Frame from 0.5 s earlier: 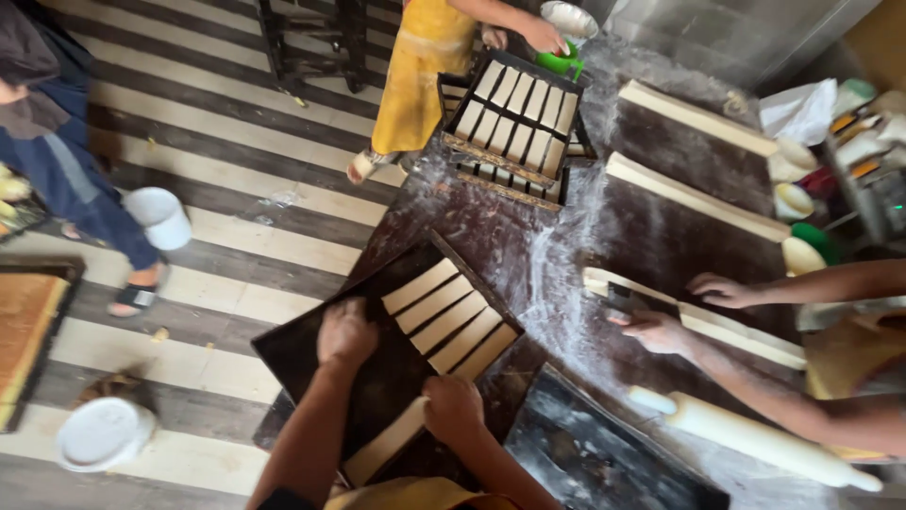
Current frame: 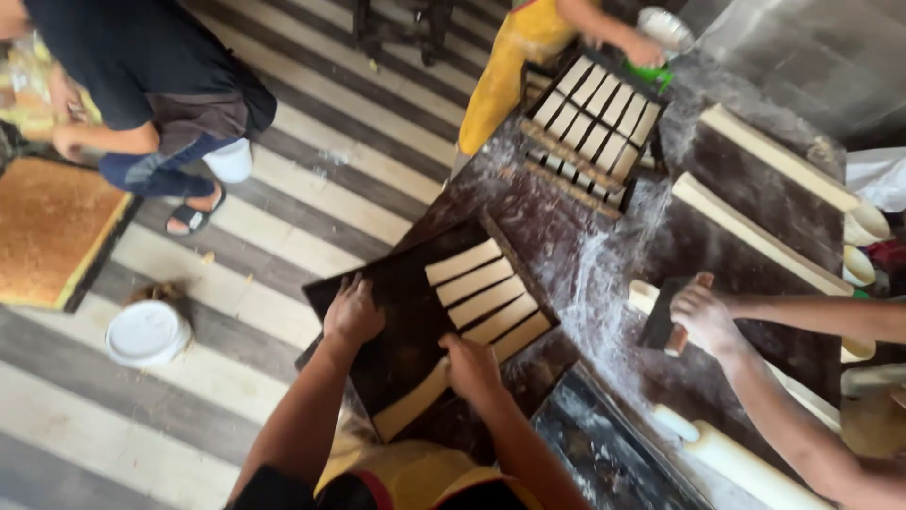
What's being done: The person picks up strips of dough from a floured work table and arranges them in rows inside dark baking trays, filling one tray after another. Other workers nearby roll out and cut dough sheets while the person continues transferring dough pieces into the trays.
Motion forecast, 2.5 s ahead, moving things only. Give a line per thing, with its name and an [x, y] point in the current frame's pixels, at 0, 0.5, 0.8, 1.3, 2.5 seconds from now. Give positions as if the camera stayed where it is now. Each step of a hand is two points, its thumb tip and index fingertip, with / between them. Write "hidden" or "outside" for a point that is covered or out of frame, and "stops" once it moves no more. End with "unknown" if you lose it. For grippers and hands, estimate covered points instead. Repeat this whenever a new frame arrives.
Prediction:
pale dough strip: [413, 399] [415, 272] [408, 256] [441, 236] [442, 236]
left hand: [382, 302]/[368, 278] [372, 276]/[359, 273] [383, 276]/[371, 272] [416, 262]/[412, 245] [394, 405]/[384, 396]
right hand: [450, 362]/[445, 343] [441, 284]/[453, 253] [456, 349]/[471, 318] [461, 384]/[503, 344] [468, 391]/[466, 352]

